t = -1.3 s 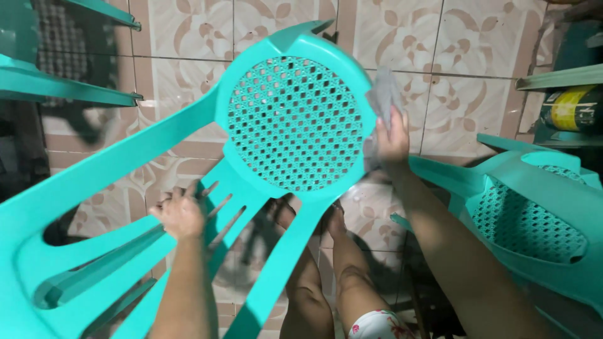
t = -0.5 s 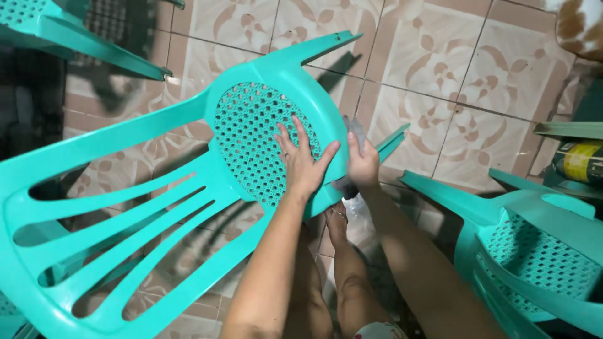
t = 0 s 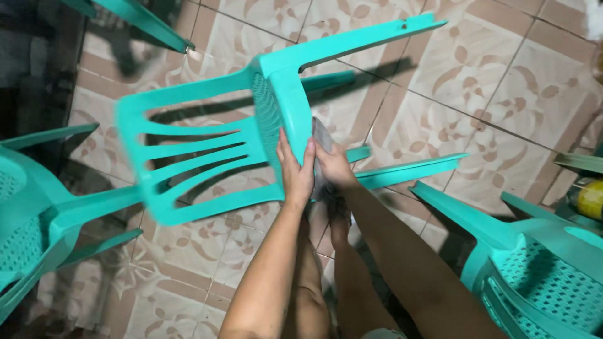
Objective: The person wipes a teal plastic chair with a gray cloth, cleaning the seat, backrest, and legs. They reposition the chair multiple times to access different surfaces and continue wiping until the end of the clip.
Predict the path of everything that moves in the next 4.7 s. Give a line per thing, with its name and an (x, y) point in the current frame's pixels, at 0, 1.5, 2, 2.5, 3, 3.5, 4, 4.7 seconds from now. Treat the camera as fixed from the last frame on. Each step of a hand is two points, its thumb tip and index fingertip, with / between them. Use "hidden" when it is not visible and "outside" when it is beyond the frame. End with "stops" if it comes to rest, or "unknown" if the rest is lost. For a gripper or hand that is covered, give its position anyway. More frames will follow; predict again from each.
teal plastic chair: (269, 137) (264, 145) (267, 152) (255, 153) (258, 148) (270, 169) (274, 160) (278, 158)
gray cloth: (320, 151) (269, 102) (274, 106) (262, 144) (265, 149) (318, 168) (403, 153) (402, 135)
left hand: (313, 143)/(280, 128) (308, 189)/(271, 158) (310, 185)/(277, 162) (296, 171)/(268, 151) (243, 155)/(257, 121) (301, 166)/(302, 156) (306, 157)/(300, 160) (307, 152)/(302, 153)
right hand: (314, 140)/(307, 136) (267, 135)/(266, 106) (266, 122)/(263, 106) (258, 172)/(254, 153) (265, 164)/(263, 145) (293, 189)/(284, 177) (392, 154)/(388, 150) (405, 143)/(406, 136)

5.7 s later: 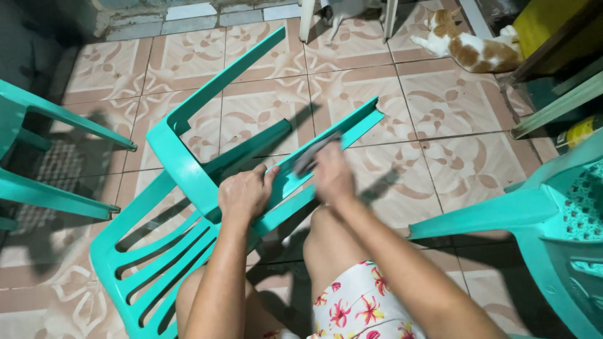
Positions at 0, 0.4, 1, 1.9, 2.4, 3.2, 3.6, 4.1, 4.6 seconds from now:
teal plastic chair: (217, 198) (211, 196) (194, 196) (202, 190) (199, 182) (199, 186) (200, 191) (200, 189) (197, 185)
gray cloth: (313, 155) (273, 176) (260, 209) (253, 200) (344, 133) (282, 196) (338, 154) (366, 130) (251, 200)
left hand: (276, 167)/(264, 178) (262, 165)/(257, 154) (239, 172)/(229, 175) (239, 178)/(237, 189) (234, 161)/(230, 170) (231, 166)/(227, 173) (226, 167)/(223, 174) (226, 166)/(223, 174) (226, 161)/(222, 171)
right hand: (319, 166)/(316, 154) (272, 183)/(269, 172) (247, 203)/(255, 190) (254, 195)/(262, 185) (345, 130)/(362, 114) (298, 158)/(291, 171) (346, 129)/(344, 131) (377, 100)/(365, 109) (241, 189)/(242, 198)

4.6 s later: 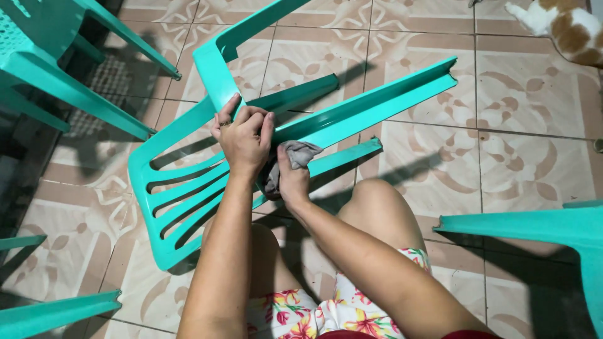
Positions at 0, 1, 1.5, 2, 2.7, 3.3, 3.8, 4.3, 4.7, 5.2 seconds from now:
teal plastic chair: (240, 137) (254, 152) (254, 149) (245, 153) (243, 148) (239, 153) (239, 149) (239, 151) (230, 159) (241, 154)
gray cloth: (287, 162) (276, 142) (255, 105) (261, 142) (264, 157) (262, 144) (265, 133) (257, 143) (248, 153) (268, 176)
left hand: (272, 117)/(267, 127) (264, 167)/(256, 163) (259, 163)/(250, 171) (242, 156)/(238, 163) (236, 149)/(236, 155) (240, 149)/(234, 153) (242, 153)/(234, 154) (240, 155)/(233, 159) (216, 140)/(222, 141) (234, 138)/(224, 142)
right hand: (280, 149)/(278, 159) (266, 134)/(266, 133) (234, 89)/(239, 89) (247, 126)/(252, 130) (253, 163)/(259, 147) (251, 124)/(254, 127) (255, 112)/(261, 126) (237, 134)/(267, 120) (249, 171)/(241, 145) (268, 174)/(275, 156)

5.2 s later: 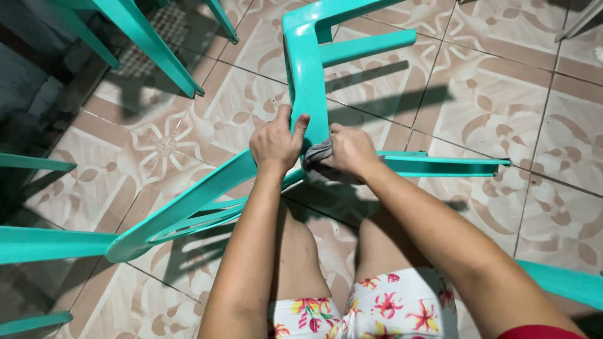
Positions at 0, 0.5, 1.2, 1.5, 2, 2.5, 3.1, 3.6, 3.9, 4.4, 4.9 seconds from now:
teal plastic chair: (306, 132) (303, 139) (272, 144) (273, 158) (274, 146) (281, 143) (281, 143) (274, 142) (278, 139) (277, 138) (272, 142)
gray cloth: (320, 160) (384, 168) (340, 174) (387, 173) (362, 180) (432, 175) (426, 170) (346, 160) (444, 176) (365, 158) (442, 156)
left hand: (307, 114)/(290, 115) (298, 116)/(281, 116) (261, 110)/(245, 120) (296, 132)/(285, 119) (337, 165)/(327, 160) (344, 162)/(335, 158) (346, 162)/(336, 159) (329, 159)/(331, 152) (343, 154)/(338, 152) stops
right hand: (320, 158)/(332, 142) (400, 164)/(393, 152) (356, 163)/(349, 156) (405, 171)/(397, 161) (377, 170)/(373, 164) (450, 174)/(441, 165) (446, 176)/(440, 158) (360, 163)/(351, 150) (449, 177)/(467, 163) (343, 176)/(346, 173) (427, 162)/(429, 161)

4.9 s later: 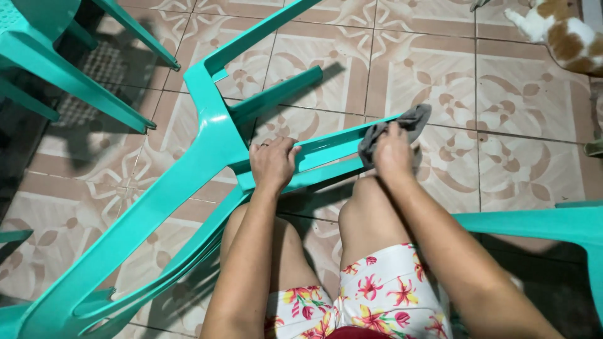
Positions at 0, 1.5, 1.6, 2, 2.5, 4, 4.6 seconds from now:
teal plastic chair: (228, 153) (234, 154) (236, 154) (231, 156) (234, 156) (242, 151) (242, 148)
gray cloth: (394, 132) (375, 135) (373, 139) (289, 165) (290, 163) (347, 99) (334, 107)
left hand: (299, 148)/(294, 146) (300, 149)/(298, 140) (297, 164)/(287, 145) (246, 194)/(240, 186) (244, 193)/(239, 199) (243, 178)/(232, 187) (243, 180)/(233, 186)
right hand: (382, 141)/(384, 139) (381, 142)/(389, 124) (383, 140)/(389, 124) (290, 182)/(283, 156) (304, 172)/(277, 161) (345, 105)/(336, 97) (332, 117)/(321, 106)

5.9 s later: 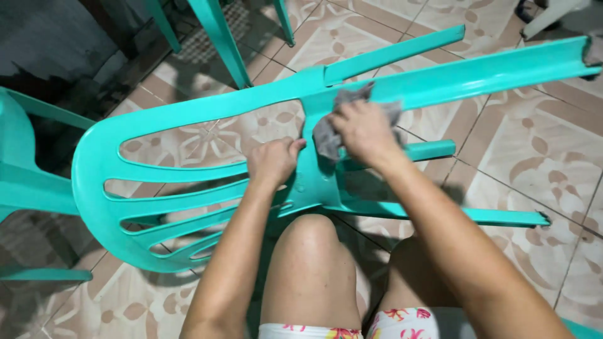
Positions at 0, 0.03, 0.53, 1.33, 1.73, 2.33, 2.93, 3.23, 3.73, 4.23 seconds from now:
teal plastic chair: (311, 160) (311, 160) (304, 163) (310, 166) (314, 156) (308, 160) (328, 156) (327, 156) (320, 162) (327, 146)
gray cloth: (344, 121) (341, 121) (334, 166) (333, 133) (332, 164) (324, 128) (349, 185) stops
left hand: (303, 141)/(293, 150) (304, 141)/(294, 150) (299, 129)/(294, 148) (308, 122)/(302, 142) (308, 121)/(300, 142) (304, 117)/(293, 132) (334, 129)/(313, 139) (311, 177)/(305, 172) (268, 226)/(278, 224) (283, 184)/(288, 175)
right hand: (344, 127)/(335, 117) (334, 131)/(324, 121) (323, 210)/(316, 176) (320, 153)/(320, 118) (336, 168)/(349, 143) (320, 119)/(322, 121) (346, 188)/(349, 173) (343, 184)/(345, 172) (343, 181)/(344, 172) (349, 175)/(345, 164)

